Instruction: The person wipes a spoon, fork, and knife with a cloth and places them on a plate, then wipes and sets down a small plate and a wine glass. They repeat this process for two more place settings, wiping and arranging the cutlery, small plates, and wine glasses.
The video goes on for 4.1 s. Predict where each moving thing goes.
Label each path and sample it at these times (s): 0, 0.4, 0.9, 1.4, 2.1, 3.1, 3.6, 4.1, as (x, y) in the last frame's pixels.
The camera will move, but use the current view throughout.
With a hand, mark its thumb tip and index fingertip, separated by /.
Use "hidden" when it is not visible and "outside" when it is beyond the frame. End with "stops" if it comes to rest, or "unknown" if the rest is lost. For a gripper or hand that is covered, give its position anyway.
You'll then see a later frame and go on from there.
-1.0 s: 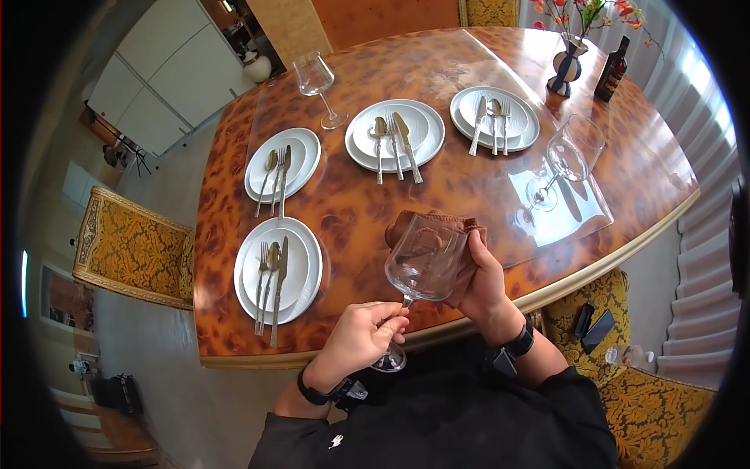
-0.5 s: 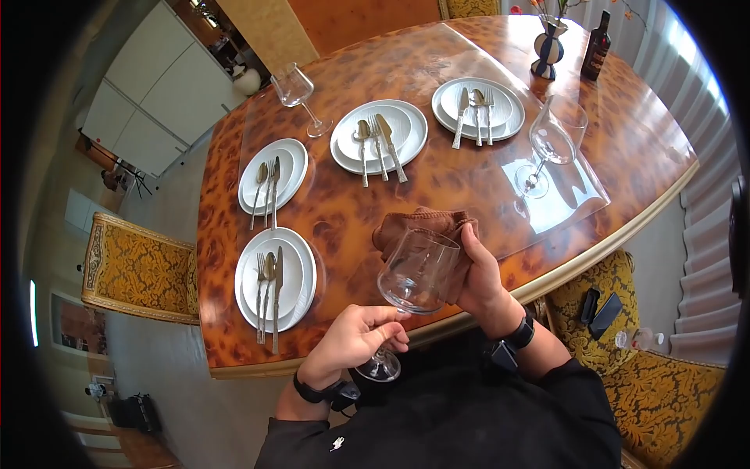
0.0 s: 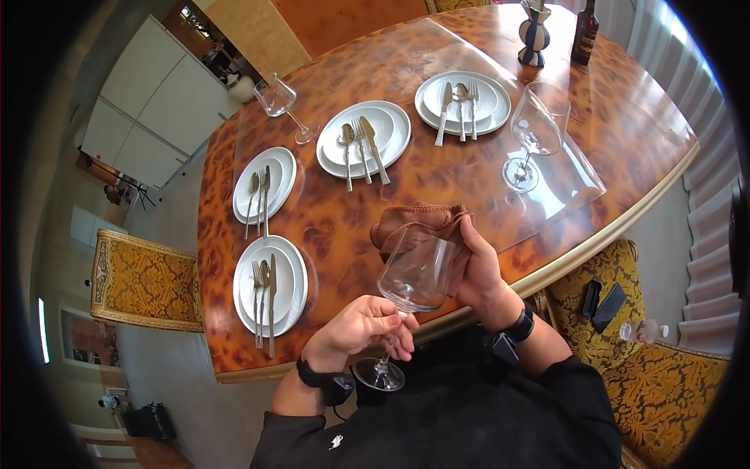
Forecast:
clear wine glass: (409, 293) (421, 265) (357, 29) (383, 56) (390, 62) stops
clear wine glass: (281, 106) (281, 106) (281, 106) (281, 106) (281, 106) (259, 82) (312, 240) (322, 296)
brown cloth: (424, 246) (430, 245) (509, 242) (535, 250) (506, 246) (470, 274) (440, 229) (318, 370)
left hand: (399, 316)/(413, 326) (391, 300)/(423, 295) (380, 38)/(385, 40) (395, 64)/(393, 62) (390, 75)/(389, 73) (270, 66)/(240, 79) (300, 233)/(276, 172) (229, 298)/(320, 216)
right hand: (466, 215)/(425, 215) (475, 210)/(430, 215) (555, 216)/(510, 210) (575, 230)/(538, 224) (525, 250)/(507, 229) (496, 249)/(476, 246) (453, 231)/(440, 204) (333, 369)/(313, 347)

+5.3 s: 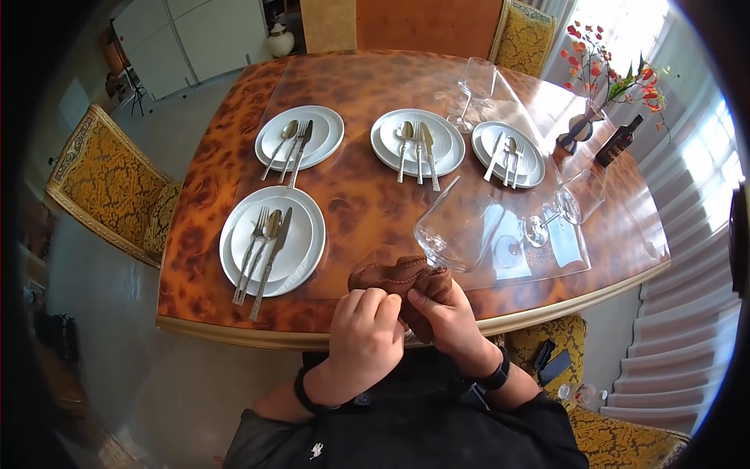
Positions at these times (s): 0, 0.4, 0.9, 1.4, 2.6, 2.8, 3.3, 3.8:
clear wine glass: (449, 244) (409, 256) (419, 269) (423, 287) (429, 286) (395, 231) (367, 34) (352, 75)
brown cloth: (401, 291) (418, 289) (434, 271) (453, 262) (441, 275) (455, 277) (475, 296) (478, 295)
left hand: (394, 319)/(399, 300) (401, 316)/(394, 301) (398, 311)/(400, 301) (405, 323)/(413, 312) (411, 310)/(429, 329) (405, 257)/(418, 270) (382, 47)/(382, 53) (363, 84)/(359, 82)
right hand: (414, 290)/(411, 283) (438, 282)/(419, 257) (466, 254)/(429, 245) (486, 256)/(461, 241) (484, 260)/(449, 246) (500, 257)/(464, 247) (515, 289)/(483, 273) (513, 307)/(483, 280)

